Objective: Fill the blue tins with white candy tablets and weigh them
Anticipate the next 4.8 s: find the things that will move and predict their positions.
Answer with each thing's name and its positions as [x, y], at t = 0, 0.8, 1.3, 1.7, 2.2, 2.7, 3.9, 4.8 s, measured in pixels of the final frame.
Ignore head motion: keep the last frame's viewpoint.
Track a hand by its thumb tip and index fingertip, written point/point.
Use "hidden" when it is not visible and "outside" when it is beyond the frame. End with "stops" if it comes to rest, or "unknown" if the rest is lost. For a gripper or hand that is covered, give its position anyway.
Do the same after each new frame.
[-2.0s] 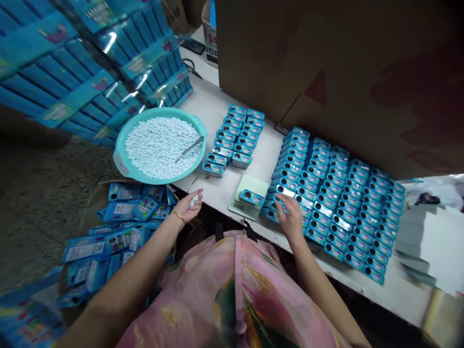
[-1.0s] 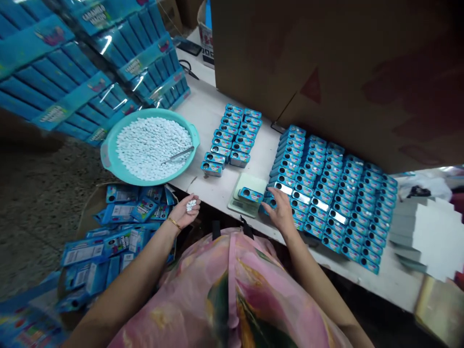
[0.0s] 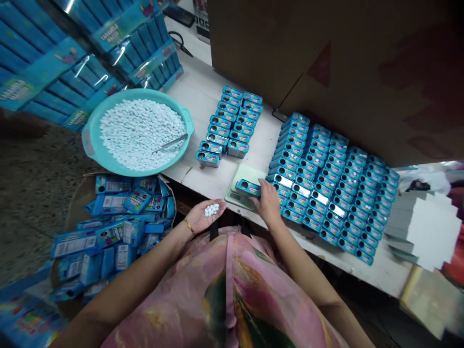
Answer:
blue candy tin: [249, 188] [234, 190] [248, 183] [250, 184] [250, 184] [245, 177] [228, 154] [228, 154]
blue candy tin: [267, 206] [267, 206] [267, 206] [267, 206] [267, 206] hidden [266, 203] [252, 184]
handful of white candy tablets: [212, 210] [219, 190] [207, 194] [200, 203] [202, 206] [198, 207] [223, 190] [211, 211]
left hand: [214, 203]/[220, 200] [220, 180]/[226, 179] [208, 186]/[212, 184] [202, 195]/[206, 192] [205, 201]/[209, 195] [203, 200]/[205, 194] [231, 186]/[232, 178] [218, 201]/[221, 204]
right hand: [253, 196]/[256, 183] [244, 201]/[236, 188] [254, 189]/[255, 178] [277, 191]/[279, 179] [280, 188]/[278, 182] [247, 182]/[245, 170] [271, 210]/[267, 207] [218, 214]/[215, 208]

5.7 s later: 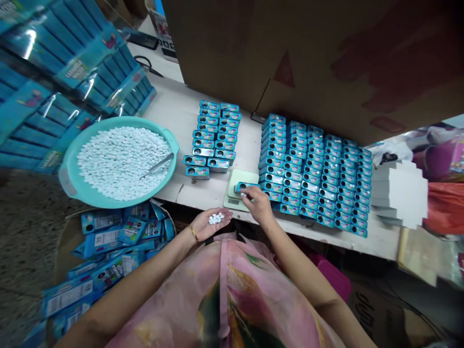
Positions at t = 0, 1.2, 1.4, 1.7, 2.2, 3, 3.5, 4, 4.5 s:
blue candy tin: [245, 189] [238, 188] [220, 194] [220, 191] [229, 191] [240, 185] stops
handful of white candy tablets: [216, 218] [205, 211] [210, 198] [212, 193] [218, 194] [213, 194] [198, 205] [201, 205] [207, 201]
left hand: [220, 211]/[227, 211] [208, 200]/[212, 200] [209, 189]/[213, 188] [213, 184]/[216, 183] [219, 183]/[223, 182] [214, 184]/[218, 184] [199, 195]/[202, 194] [201, 197]/[205, 193] [206, 192]/[211, 190]
right hand: [243, 198]/[237, 194] [243, 194]/[240, 182] [231, 200]/[222, 189] [228, 196]/[221, 187] [235, 196]/[227, 187] [244, 190]/[242, 179] [253, 191]/[257, 175] [255, 191]/[258, 177] [248, 189]/[249, 178]

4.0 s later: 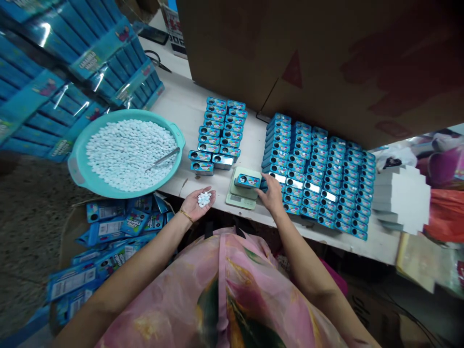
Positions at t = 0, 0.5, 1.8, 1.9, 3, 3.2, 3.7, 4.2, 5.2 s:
handful of white candy tablets: [204, 199] [210, 196] [206, 195] [208, 201] [208, 217] [213, 211] [213, 214] [210, 214] [212, 208]
left hand: [205, 191]/[209, 188] [209, 187]/[215, 185] [207, 186]/[211, 185] [209, 193]/[213, 190] [212, 208]/[215, 207] [215, 203]/[219, 203] [215, 206]/[218, 205] [211, 207]/[214, 205] [213, 197]/[215, 199]
right hand: [258, 188]/[261, 174] [251, 186]/[252, 175] [252, 188]/[254, 175] [245, 198]/[242, 187] [218, 214]/[214, 211] [243, 190]/[239, 186] [260, 184]/[256, 181] [256, 180]/[250, 177] [248, 190]/[247, 177]

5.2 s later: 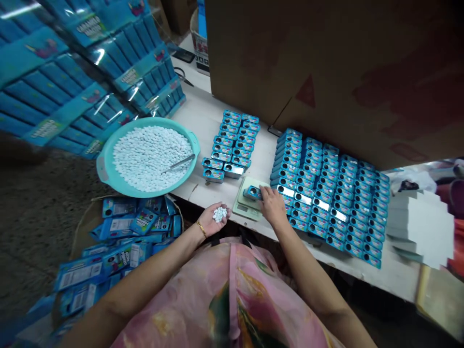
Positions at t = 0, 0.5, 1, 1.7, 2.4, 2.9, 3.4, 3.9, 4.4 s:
blue candy tin: [252, 193] [208, 182] stops
blue candy tin: [282, 208] [282, 208] [275, 208] [256, 195] [256, 195] [252, 193] [240, 195] [244, 196] [255, 194]
handful of white candy tablets: [220, 215] [196, 213] [206, 209] [209, 215] [209, 214] [219, 207] [228, 197] [230, 196] [222, 197]
left hand: [222, 205]/[223, 207] [198, 204]/[200, 204] [209, 201]/[211, 200] [211, 207]/[214, 206] [210, 206]/[214, 204] [221, 199]/[225, 198] [231, 187]/[234, 187] [232, 187]/[235, 187] [222, 189]/[225, 188]
right hand: [256, 200]/[256, 188] [219, 190]/[215, 180] [282, 215]/[276, 212] [279, 204]/[277, 197] [269, 202]/[270, 191] [256, 198]/[255, 188] [245, 201]/[238, 192] [250, 204]/[244, 192] [259, 198]/[260, 189]

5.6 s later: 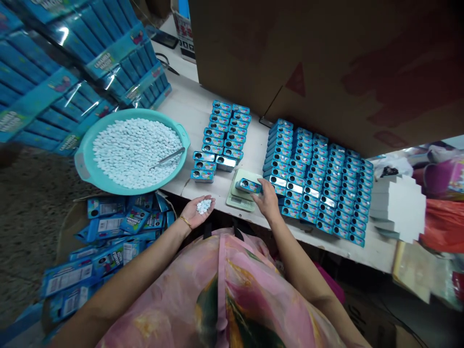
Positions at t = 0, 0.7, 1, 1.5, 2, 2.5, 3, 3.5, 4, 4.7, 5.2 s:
blue candy tin: [249, 187] [243, 183] [241, 187] [249, 186] [245, 184] [236, 187] [247, 186] [251, 186] stops
handful of white candy tablets: [204, 206] [222, 196] [224, 195] [205, 203] [212, 198] [217, 190] [203, 199] [188, 214] [205, 211] stops
left hand: [205, 198]/[208, 196] [224, 187]/[227, 187] [226, 186]/[230, 186] [208, 195]/[211, 193] [213, 190]/[216, 188] [219, 182]/[222, 180] [206, 191]/[208, 189] [189, 204]/[192, 202] [207, 202]/[208, 203] stops
right hand: [254, 193]/[258, 180] [242, 185]/[243, 183] [238, 191]/[237, 182] [263, 191]/[265, 182] [248, 191]/[248, 179] [241, 194]/[239, 180] [248, 192]/[250, 181] [220, 179]/[217, 176] [220, 211]/[214, 206] [265, 185]/[263, 181] [256, 195]/[261, 180]

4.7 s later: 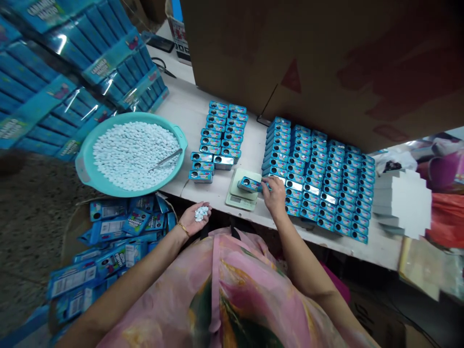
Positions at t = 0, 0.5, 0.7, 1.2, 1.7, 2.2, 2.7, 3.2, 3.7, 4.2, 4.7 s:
blue candy tin: [250, 185] [250, 185] [250, 184] [249, 184] [249, 184] [249, 184] [249, 184] [247, 184] [216, 191] [197, 186] [197, 186]
blue candy tin: [273, 188] [273, 188] [273, 188] [273, 188] [273, 188] [273, 188] [273, 188] [273, 188] [273, 188] [271, 188] [248, 186]
handful of white candy tablets: [202, 213] [204, 212] [202, 213] [210, 208] [224, 202] [210, 201] [198, 208] [191, 211] [190, 211] [195, 206] [202, 211]
left hand: [204, 204]/[207, 204] [205, 204]/[208, 203] [203, 205]/[206, 203] [211, 200]/[215, 198] [228, 195]/[231, 193] [212, 194]/[217, 190] [199, 202]/[203, 197] [191, 204]/[196, 200] [192, 203]/[196, 199] [195, 198]/[198, 194] [203, 203]/[207, 200]
right hand: [263, 183]/[261, 179] [254, 193]/[259, 178] [252, 192]/[255, 178] [235, 200]/[232, 191] [234, 200]/[230, 196] [265, 183]/[260, 181] [258, 190]/[260, 178] [249, 191]/[251, 178] [220, 196]/[218, 185] [266, 190]/[265, 185] [258, 193]/[252, 188]

